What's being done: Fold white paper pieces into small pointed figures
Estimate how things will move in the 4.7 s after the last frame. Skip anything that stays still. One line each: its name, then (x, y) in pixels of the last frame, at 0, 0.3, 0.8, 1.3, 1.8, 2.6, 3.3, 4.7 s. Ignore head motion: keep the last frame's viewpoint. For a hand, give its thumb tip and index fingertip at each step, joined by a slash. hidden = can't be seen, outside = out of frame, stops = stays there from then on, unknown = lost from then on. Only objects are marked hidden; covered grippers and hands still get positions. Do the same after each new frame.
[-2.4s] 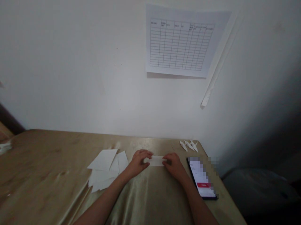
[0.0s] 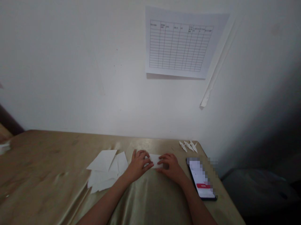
left hand: (153, 166)/(152, 165) (152, 165)/(151, 163) (150, 163)/(153, 156) (151, 166)/(153, 160) (151, 168)/(153, 164) stops
right hand: (158, 169)/(158, 164) (160, 163)/(160, 163) (161, 163)/(161, 163) (163, 162)/(162, 163) (164, 160)/(162, 162) (160, 164)/(161, 164) (161, 163)/(160, 163) (162, 161)/(161, 164)

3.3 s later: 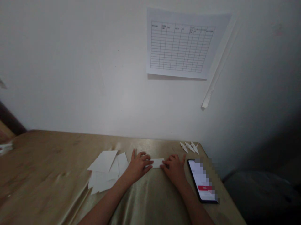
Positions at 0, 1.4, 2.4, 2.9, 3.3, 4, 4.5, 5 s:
right hand: (162, 164)/(161, 164) (163, 163)/(162, 166) (159, 166)/(162, 162) (158, 168)/(162, 160) (163, 168)/(163, 160) (166, 168)/(163, 160) (158, 168)/(163, 159) (163, 168)/(162, 158)

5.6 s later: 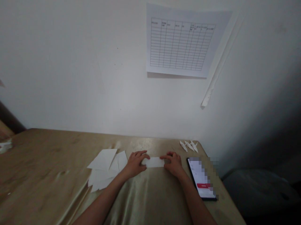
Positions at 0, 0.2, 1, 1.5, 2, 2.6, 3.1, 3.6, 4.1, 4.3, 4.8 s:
left hand: (143, 168)/(149, 160) (144, 168)/(149, 160) (152, 168)/(150, 159) (146, 169)/(150, 159) (143, 169)/(149, 159) (147, 168)/(149, 159) (147, 167)/(149, 158) (149, 167)/(148, 158) stops
right hand: (167, 166)/(161, 158) (166, 165)/(161, 158) (159, 167)/(160, 157) (166, 167)/(162, 152) (167, 166)/(162, 157) (163, 169)/(162, 158) (162, 164)/(159, 162) (158, 165)/(156, 166) (161, 162)/(159, 164) stops

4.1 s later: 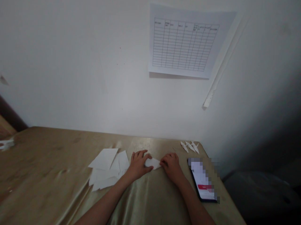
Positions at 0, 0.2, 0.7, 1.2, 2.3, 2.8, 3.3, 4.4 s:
left hand: (151, 169)/(151, 159) (150, 168)/(151, 159) (150, 167)/(151, 159) (151, 169)/(151, 159) (153, 169)/(152, 160) (153, 170)/(155, 161) (154, 170)/(156, 163) (153, 170)/(156, 163)

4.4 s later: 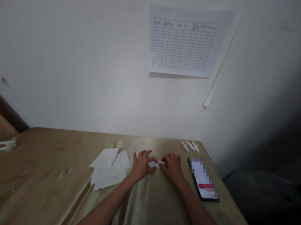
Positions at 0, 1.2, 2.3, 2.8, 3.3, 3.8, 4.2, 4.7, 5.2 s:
right hand: (161, 164)/(162, 161) (166, 160)/(165, 159) (157, 169)/(163, 160) (160, 167)/(163, 160) (167, 161)/(165, 159) (167, 159)/(166, 159) (164, 162)/(165, 158) (158, 169)/(162, 159) (161, 165)/(162, 159)

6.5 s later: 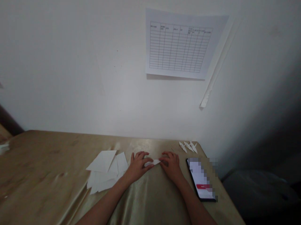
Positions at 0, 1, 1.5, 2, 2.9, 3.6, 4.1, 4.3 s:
white paper piece: (153, 162) (155, 165) (157, 169) (156, 163) (154, 161) (152, 164) stops
left hand: (152, 166)/(153, 162) (149, 167)/(157, 164) (152, 171)/(156, 168) (152, 169)/(156, 164) (149, 165)/(152, 161) stops
right hand: (162, 162)/(159, 160) (159, 168)/(159, 161) (162, 161)/(164, 156) (162, 160)/(163, 156) (160, 163)/(159, 163) (159, 163)/(157, 163) stops

